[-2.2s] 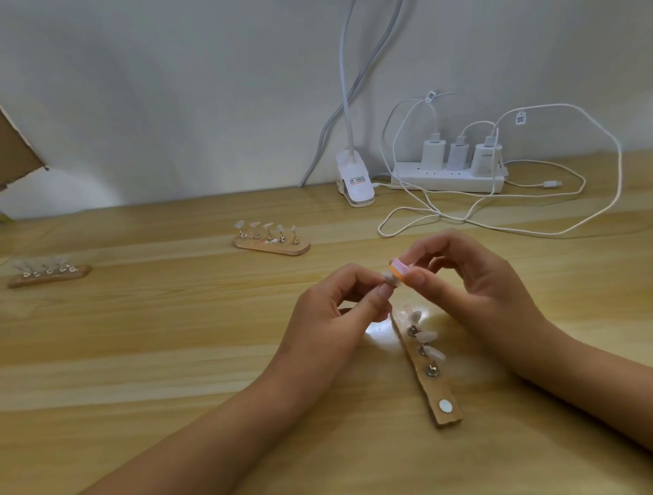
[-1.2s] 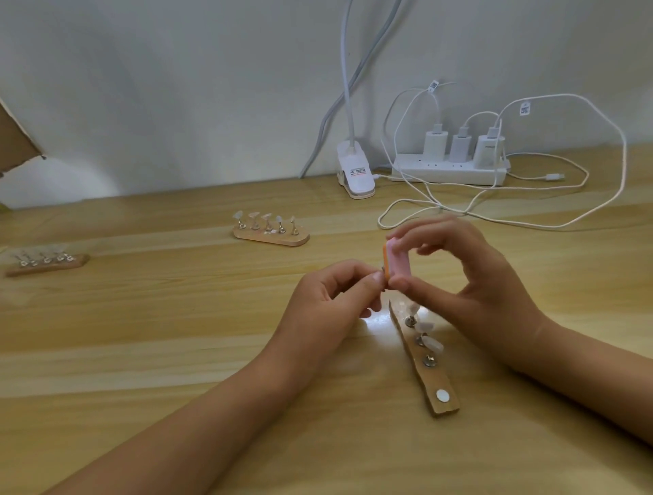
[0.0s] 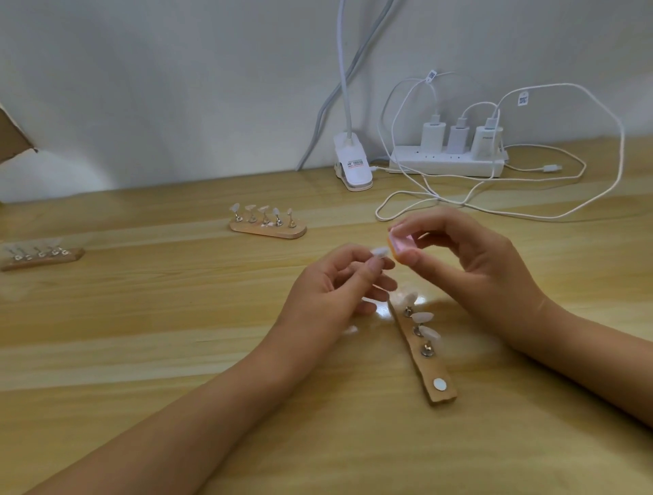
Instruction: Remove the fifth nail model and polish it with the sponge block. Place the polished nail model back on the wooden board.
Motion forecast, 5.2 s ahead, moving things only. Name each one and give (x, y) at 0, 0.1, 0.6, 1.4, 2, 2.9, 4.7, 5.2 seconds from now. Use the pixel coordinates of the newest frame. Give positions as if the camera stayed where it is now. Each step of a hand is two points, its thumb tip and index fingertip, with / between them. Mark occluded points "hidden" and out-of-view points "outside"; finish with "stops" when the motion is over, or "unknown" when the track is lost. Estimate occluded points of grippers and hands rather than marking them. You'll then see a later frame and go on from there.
pink and orange sponge block: (401, 245) (404, 252) (390, 253) (406, 239) (396, 256) (411, 265) stops
white nail model on metal stand: (380, 253) (381, 259) (391, 265) (391, 265) (394, 267) (456, 378) hidden hidden
left hand: (384, 261)/(397, 268) (382, 266)/(399, 266) (391, 270)/(400, 269) (388, 271)/(397, 268) (392, 273)/(399, 269) (452, 376)/(458, 367) unknown
right hand: (398, 254)/(395, 236) (398, 258)/(391, 241) (405, 250)/(383, 244) (413, 234)/(402, 237) (399, 248)/(399, 248) (409, 240)/(398, 205) unknown

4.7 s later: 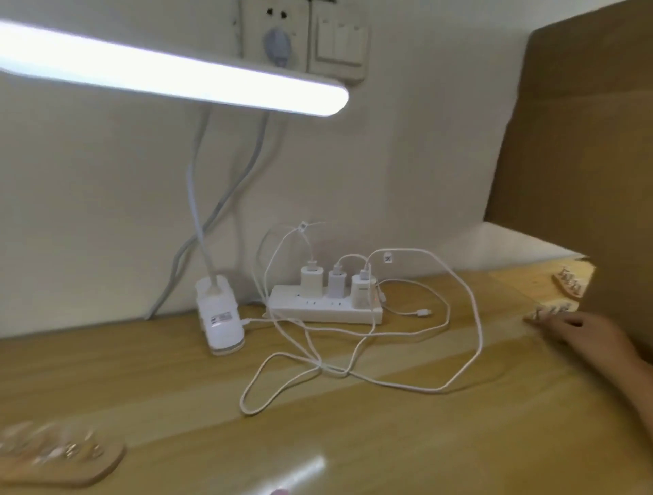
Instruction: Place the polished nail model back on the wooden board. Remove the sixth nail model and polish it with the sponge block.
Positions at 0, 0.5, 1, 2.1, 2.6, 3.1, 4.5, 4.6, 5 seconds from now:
pink and orange sponge block: outside outside outside (321, 436) (312, 476) outside outside outside outside
small nail model on metal stand: (94, 444) (94, 444) (94, 444) outside outside outside outside outside hidden

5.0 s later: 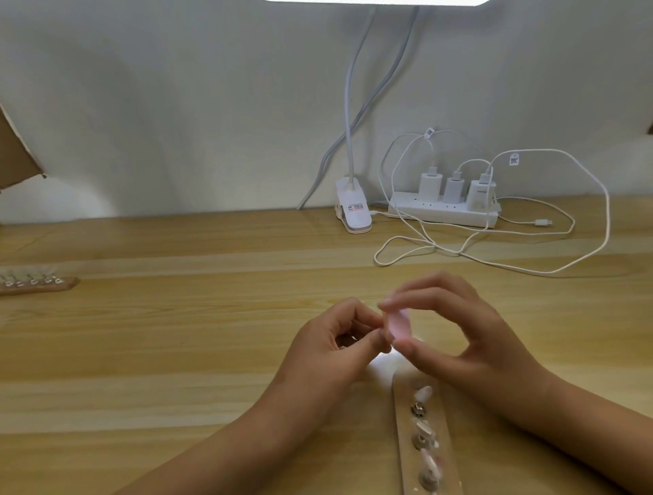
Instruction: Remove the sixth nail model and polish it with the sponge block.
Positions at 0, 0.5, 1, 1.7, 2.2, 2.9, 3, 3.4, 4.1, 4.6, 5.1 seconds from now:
pink and orange sponge block: (398, 326) (397, 313) (398, 336) (402, 310) (397, 310) (411, 286) (416, 284) (405, 314) (403, 319) (405, 322) (432, 274)
small nail model on metal stand: hidden hidden hidden (397, 322) (395, 321) (388, 313) (382, 313) (391, 319) (391, 318) (391, 319) (419, 353)
left hand: (398, 328)/(393, 337) (396, 326)/(394, 332) (390, 332)/(392, 342) (397, 331)/(400, 330) (394, 332)/(397, 334) (394, 322)/(390, 319) (391, 326)/(389, 316) (397, 333)/(390, 332) (395, 332)/(384, 331) (392, 330)/(382, 331) (423, 368)/(423, 364)
right hand: (396, 329)/(385, 299) (398, 327)/(385, 296) (394, 344)/(380, 309) (399, 311)/(396, 305) (406, 315)/(395, 308) (412, 294)/(404, 279) (412, 292)/(406, 268) (410, 315)/(404, 306) (409, 315)/(408, 317) (408, 317)/(410, 317) (438, 263)/(431, 270)

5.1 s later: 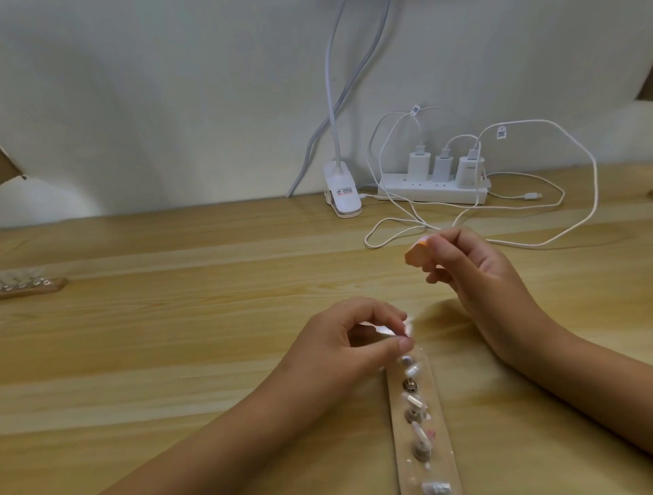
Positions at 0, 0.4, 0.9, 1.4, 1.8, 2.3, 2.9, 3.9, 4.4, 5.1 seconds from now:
pink and orange sponge block: (418, 252) (415, 250) (420, 254) (391, 295) (387, 293) (412, 257) (375, 288) (398, 314) (395, 332) (385, 287)
small nail model on metal stand: (408, 331) (405, 354) stops
pale nail model on metal stand: (411, 378) (411, 378) (374, 308) (380, 311) (376, 307) (377, 301) hidden (379, 306) (360, 289) (373, 298)
left hand: (412, 345)/(412, 341) (398, 380)/(409, 366) (393, 327)/(380, 332) (389, 317)/(387, 324) (383, 314)/(378, 325) (383, 312)/(381, 315) (374, 305)/(376, 309) (391, 313)/(386, 316) (364, 298)/(366, 295) (376, 308)/(379, 312)
right hand: (424, 240)/(417, 248) (426, 252)/(408, 229) (438, 226)/(408, 244) (387, 314)/(374, 279) (385, 314)/(371, 277) (411, 258)/(397, 251) (386, 308)/(385, 284) (383, 319)/(382, 306) (422, 327)/(380, 307) (386, 305)/(377, 280)

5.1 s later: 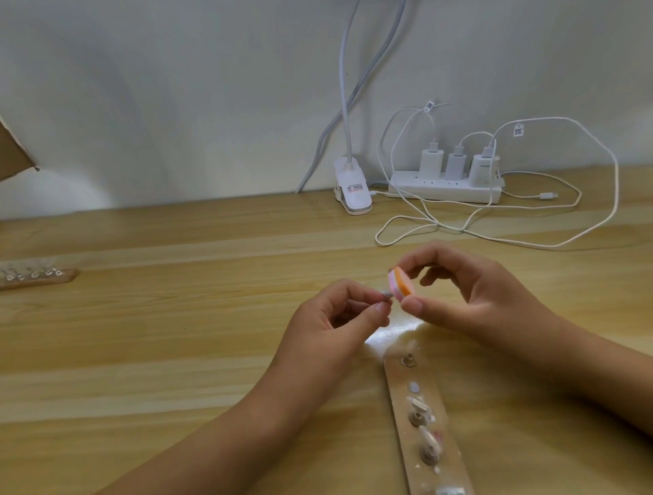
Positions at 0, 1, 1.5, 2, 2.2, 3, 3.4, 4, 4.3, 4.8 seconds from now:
pink and orange sponge block: (400, 285) (402, 296) (398, 303) (407, 286) (404, 287) (401, 314) (398, 318) (395, 310) (406, 282) (405, 296)
pale nail model on metal stand: (387, 296) hidden hidden (389, 296) (385, 296) (383, 310) (386, 308) (390, 306) stops
left hand: (389, 306)/(393, 310) (397, 315)/(403, 312) (403, 311)/(400, 314) (396, 307)/(397, 308) (390, 305)/(396, 307) (387, 315)/(387, 333) (394, 316)/(391, 330) (393, 313)/(391, 326) stops
right hand: (402, 303)/(392, 278) (390, 315)/(389, 287) (395, 324)/(390, 282) (403, 315)/(399, 280) (404, 319)/(401, 277) (401, 338)/(390, 286) (401, 335)/(386, 286) (398, 327)/(386, 279) (402, 307)/(397, 266) (400, 318)/(396, 283)

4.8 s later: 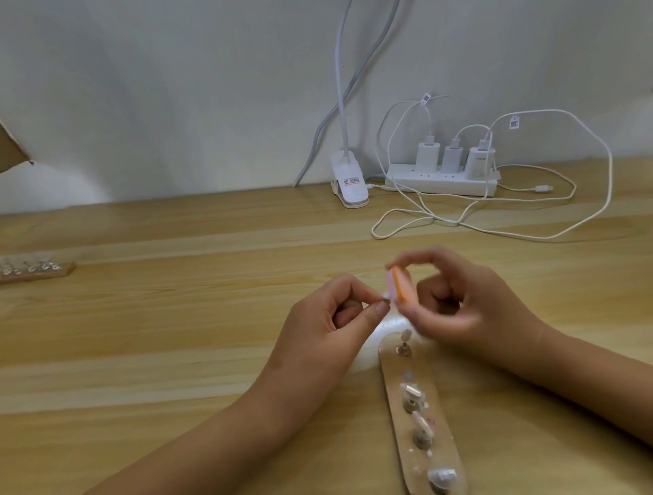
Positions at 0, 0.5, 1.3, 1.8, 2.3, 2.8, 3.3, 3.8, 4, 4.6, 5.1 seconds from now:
pink and orange sponge block: (400, 287) (407, 266) (399, 282) (391, 301) (416, 251) (413, 251) (415, 252) (418, 247) (398, 281) (390, 293) (386, 309)
pale nail model on metal stand: (387, 297) (391, 292) (390, 297) (400, 303) (413, 311) (415, 358) (409, 364) stops
glossy nail model on metal stand: (411, 398) (411, 398) (411, 398) (411, 398) (411, 398) (411, 398) (410, 396) (356, 284) (370, 286) (380, 307) hidden
left hand: (389, 301)/(381, 313) (387, 300)/(388, 295) (383, 303)/(390, 303) (384, 306)/(391, 306) (407, 319)/(411, 312) (412, 366)/(406, 365) (404, 400)/(411, 381) (375, 295)/(366, 293) (373, 303)/(385, 296) (383, 317)/(389, 323) (383, 315)/(390, 323)
right hand: (395, 308)/(390, 273) (415, 283)/(395, 246) (400, 309)/(386, 264) (389, 321)/(378, 272) (414, 264)/(404, 241) (421, 256)/(403, 244) (418, 260)/(404, 245) (411, 261)/(406, 236) (397, 306)/(385, 262) (383, 324)/(373, 274) (387, 326)/(374, 277)

